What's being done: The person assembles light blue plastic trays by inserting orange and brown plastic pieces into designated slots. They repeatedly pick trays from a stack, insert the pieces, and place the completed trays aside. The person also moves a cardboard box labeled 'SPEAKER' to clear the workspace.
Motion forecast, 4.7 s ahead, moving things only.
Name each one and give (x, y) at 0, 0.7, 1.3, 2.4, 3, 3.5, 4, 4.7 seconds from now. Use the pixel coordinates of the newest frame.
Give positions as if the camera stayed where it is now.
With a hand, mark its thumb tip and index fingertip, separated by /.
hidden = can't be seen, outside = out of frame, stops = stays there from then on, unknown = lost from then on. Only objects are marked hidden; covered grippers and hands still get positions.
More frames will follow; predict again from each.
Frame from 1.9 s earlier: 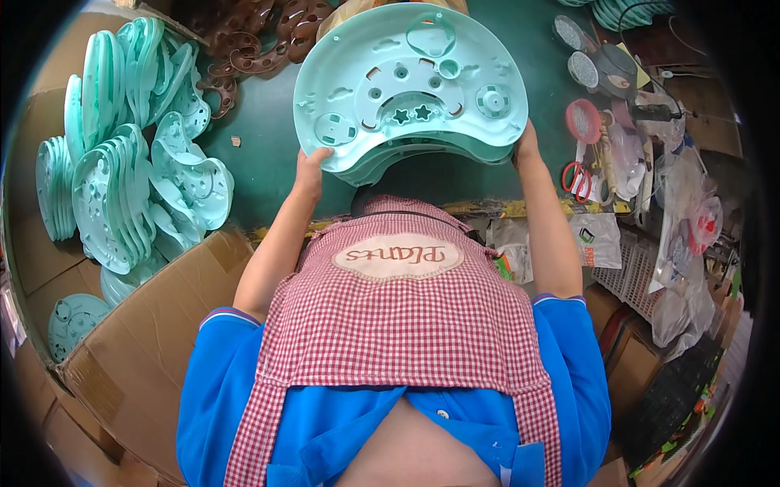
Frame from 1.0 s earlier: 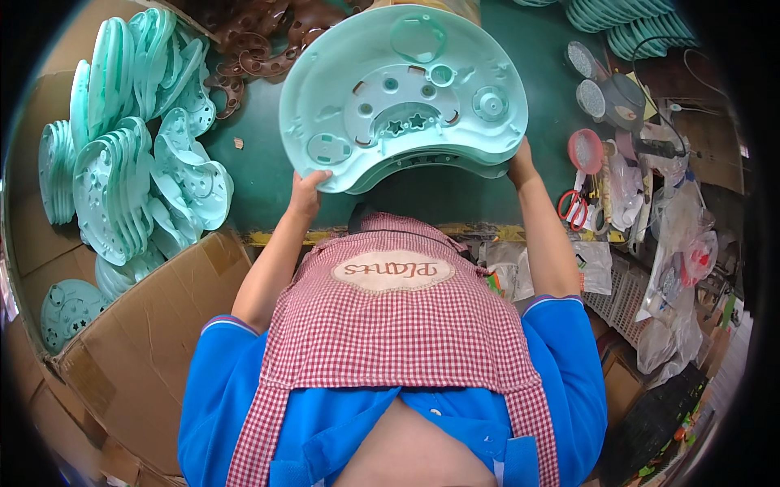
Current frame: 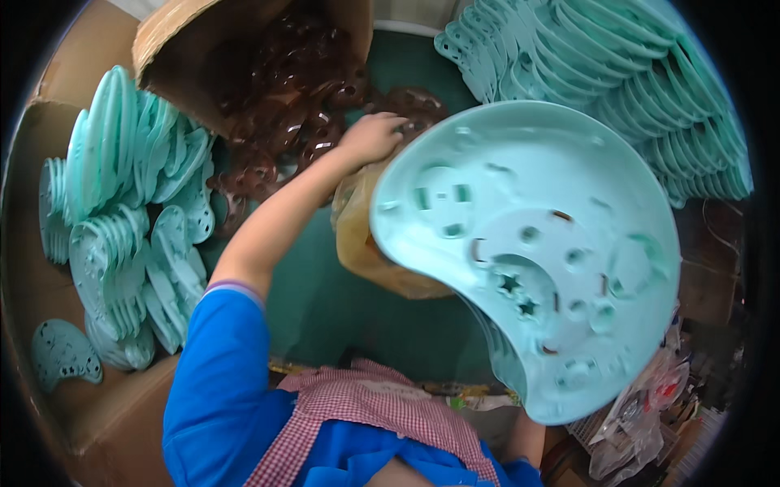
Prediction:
stack of light blue trays with brown inserts: (534, 250) (499, 96) (450, 59) (413, 56) stops
stack of plain light blue trays: (110, 270) (110, 270) (110, 270) (110, 263) (120, 251) (119, 255) (119, 240) (171, 268)
cardboard box of brown pieces: (253, 58) (253, 58) (242, 29) (267, 26) stops
bunch of brown plastic pieces: (402, 112) (325, 113) hidden hidden hidden hidden hidden hidden
left hand: (402, 140)/(408, 123) (347, 130)/(359, 117) (344, 40)/(337, 42) (114, 252)/(103, 265) (122, 271)/(137, 265) (145, 288)/(152, 263) (129, 288)/(130, 279) (185, 289)/(167, 270)
right hand: (537, 316)/(529, 303) (498, 232)/(490, 212) (442, 169)/(454, 156) (427, 256)/(424, 243) (267, 269)/(260, 262) (145, 264)/(125, 264) (156, 285)/(124, 251) (253, 319)/(255, 309)

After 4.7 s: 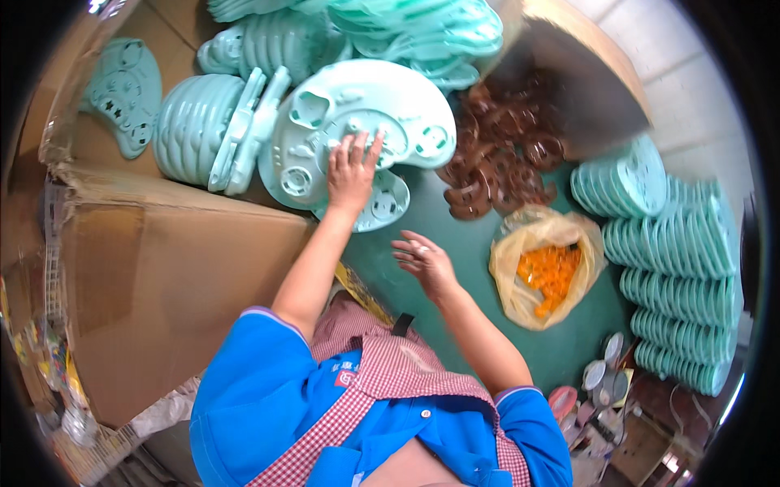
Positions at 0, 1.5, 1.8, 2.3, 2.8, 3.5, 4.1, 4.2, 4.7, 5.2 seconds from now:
stack of plain light blue trays: (353, 134) (373, 114) stops
light blue plastic tray: (360, 119) (476, 307) stops
brown curved plastic insert: hidden (468, 194) (468, 194) (468, 194) (468, 194) (468, 194) (470, 187) (447, 221) (427, 235) (462, 284)
orange plastic button: hidden (512, 329) (488, 330) stops
orange plastic button: hidden (518, 275) (464, 308) stops
dark teal plastic button: hidden hidden hidden hidden hidden (521, 272) (512, 270) (509, 271) (479, 310) (484, 316)
left hand: (362, 163)/(380, 135) (511, 273)/(517, 268) (457, 313)/(458, 305) (462, 313)/(473, 298) (559, 212)/(563, 207) (519, 240)/(532, 235) (475, 219)/(462, 213) (455, 224)/(447, 223) (409, 226)/(433, 206) (446, 288)/(448, 257)
right hand: (412, 240)/(404, 233) (499, 319)/(502, 323) (477, 329)/(486, 328) (494, 312)/(501, 314) (591, 259)/(595, 246) (530, 268)/(533, 266) (507, 274)/(516, 268) (505, 272)/(513, 270) (471, 319)/(476, 309) (475, 332)/(493, 325)

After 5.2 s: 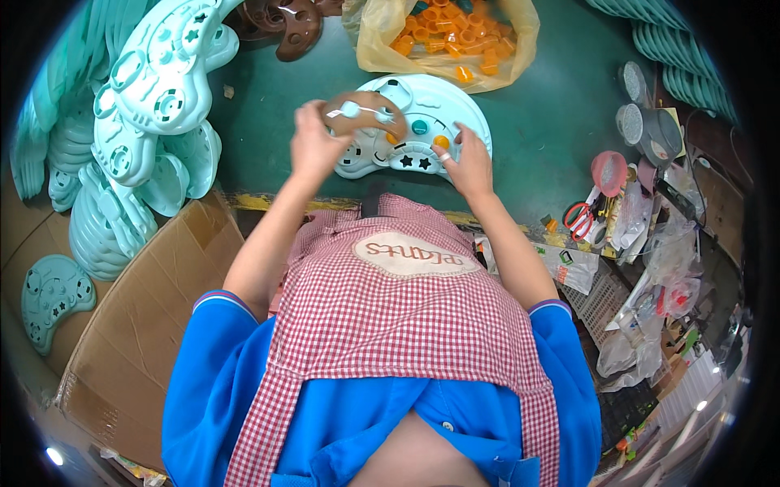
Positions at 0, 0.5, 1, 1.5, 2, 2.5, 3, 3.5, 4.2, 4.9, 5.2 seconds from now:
light blue plastic tray: (412, 122) (412, 122) (412, 122) (414, 123) (610, 85) (577, 94) stops
light blue plastic tray: (166, 55) (166, 55) (166, 55) (166, 55) (155, 59) (393, 131) stops
brown curved plastic insert: (364, 114) (411, 132) (410, 133) (411, 130) hidden hidden hidden hidden hidden hidden hidden
orange plastic button: hidden hidden hidden hidden hidden (463, 79) (467, 99) (420, 145) stops
orange plastic button: hidden hidden hidden hidden hidden hidden (405, 51) hidden hidden (377, 145) (372, 145)
left hand: (351, 133)/(323, 104) (384, 162)/(392, 123) (383, 167)/(400, 122) (386, 150)/(362, 98) (211, 29)/(183, 14) (394, 178)/(419, 137) (404, 62)/(399, 46) (408, 67)/(403, 61) (373, 126)/(368, 112) (379, 155)/(381, 139) (374, 151)/(379, 125)
right hand: (433, 149)/(449, 126) (427, 162)/(437, 117) (412, 152)/(422, 123) (443, 122)/(467, 104) (569, 133)/(580, 126) (460, 87)/(468, 77) (462, 102)/(471, 87) (417, 154)/(427, 143) (459, 84)/(462, 86) (410, 156)/(424, 142) (429, 16)/(434, 6)

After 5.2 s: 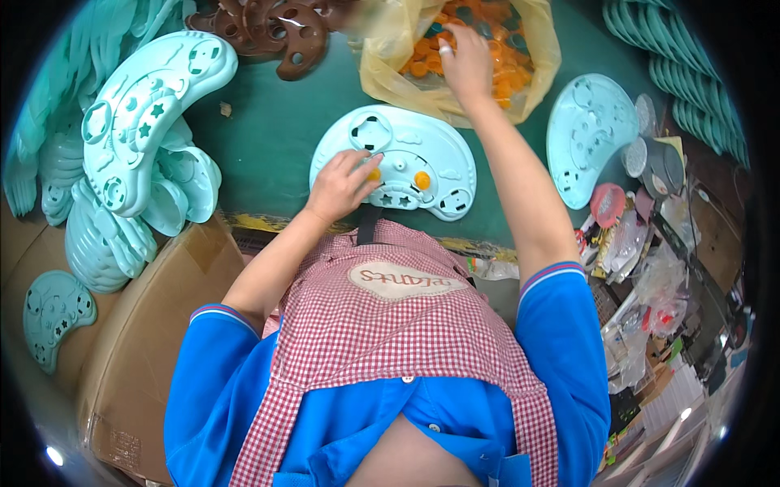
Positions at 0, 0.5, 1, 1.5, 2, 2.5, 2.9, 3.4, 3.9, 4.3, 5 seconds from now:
light blue plastic tray: (394, 158) (394, 158) (394, 158) (394, 158) (394, 158) (589, 109) (610, 154) (603, 147) stops
light blue plastic tray: (143, 110) (143, 110) (143, 110) (143, 110) (143, 110) (143, 110) (285, 106) (390, 155) stops
brown curved plastic insert: hidden (323, 45) (414, 153) (396, 165) (390, 164) (547, 117) hidden hidden hidden hidden hidden
left hand: (375, 181)/(381, 156) (339, 68)/(318, 58) (405, 212)/(396, 164) (365, 192)/(379, 151) (364, 196)/(379, 147) (271, 111)/(232, 78) (302, 159)/(311, 128) (418, 80)/(415, 77) (370, 181)/(384, 169) (365, 169)/(379, 150) (261, 35)/(244, 21)
right hand: (441, 38)/(447, 26) (403, 173)/(401, 158) (407, 176)/(426, 150) (427, 203)/(426, 151) (395, 171)/(402, 147) (579, 210)/(588, 189) (544, 129)/(560, 111) (456, 87)/(462, 78) (413, 177)/(423, 166) (491, 35)/(497, 21) (393, 173)/(400, 157)

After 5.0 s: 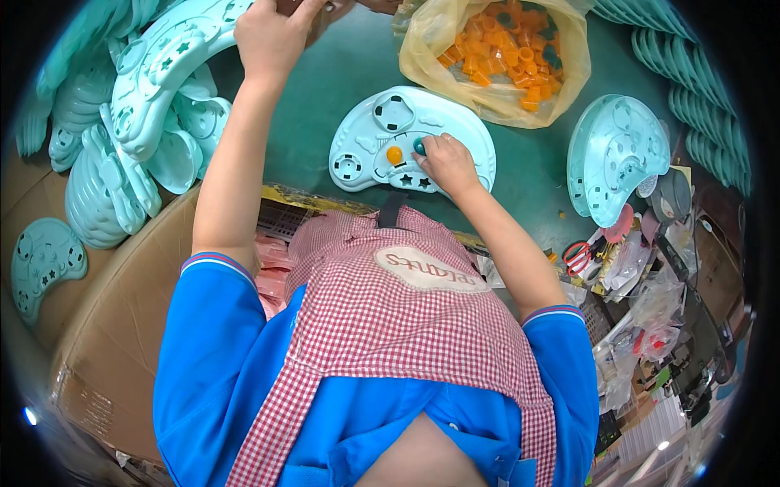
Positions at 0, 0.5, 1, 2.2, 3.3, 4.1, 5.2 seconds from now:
light blue plastic tray: (412, 140) (412, 140) (412, 140) (644, 168) (638, 174) stops
light blue plastic tray: (163, 58) (163, 58) (163, 58) (171, 38) (415, 142) stops
brown curved plastic insert: (311, 12) (425, 152) (417, 153) hidden hidden hidden hidden
orange plastic button: hidden hidden hidden hidden (417, 143) (391, 155) (390, 158)
left hand: outside (415, 173)/(404, 129) (381, 177)/(401, 133) (191, 53)/(172, 24) (412, 150)/(416, 139) (394, 170)/(402, 158) (310, 23)/(325, 2)
right hand: (416, 160)/(424, 145) (431, 177)/(449, 137) (445, 191)/(444, 139) (608, 188)/(620, 184) (441, 169)/(450, 155) (514, 40)/(511, 26) (436, 159)/(437, 141)

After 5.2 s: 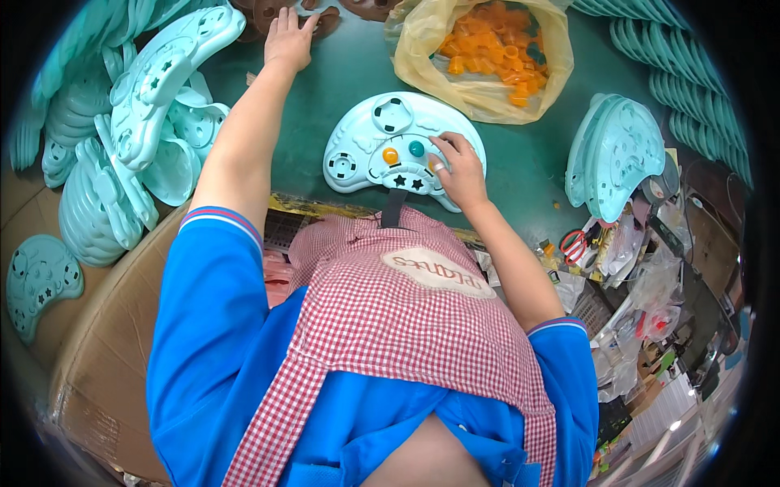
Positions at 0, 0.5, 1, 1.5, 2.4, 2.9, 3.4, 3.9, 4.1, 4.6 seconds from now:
light blue plastic tray: (405, 146) (405, 146) (405, 146) (405, 146) (405, 146) (411, 145) (647, 170) (639, 165) stops
light blue plastic tray: (161, 73) (161, 73) (161, 73) (161, 73) (161, 73) (161, 73) (163, 67) (400, 140) (424, 140) (424, 140)
brown curved plastic insert: (305, 22) (381, 178) (406, 151) (406, 159) (401, 149) (407, 148) hidden hidden hidden hidden
orange plastic button: hidden hidden hidden hidden hidden hidden hidden hidden (504, 67) (441, 162)
left hand: (301, 30)/(316, 10) (421, 148)/(413, 125) (377, 176)/(391, 135) (369, 184)/(396, 141) (372, 180)/(398, 134) (373, 147)/(339, 119) (217, 60)/(189, 38) (377, 183)/(402, 159) (434, 133)/(443, 106) (411, 146)/(417, 131)
right hand: (432, 157)/(432, 140) (409, 182)/(415, 138) (417, 181)/(434, 137) (425, 195)/(437, 146) (405, 156)/(416, 126) (461, 163)/(483, 156) (604, 180)/(613, 168) (503, 90)/(502, 80) (494, 80)/(496, 71) (434, 166)/(445, 152)

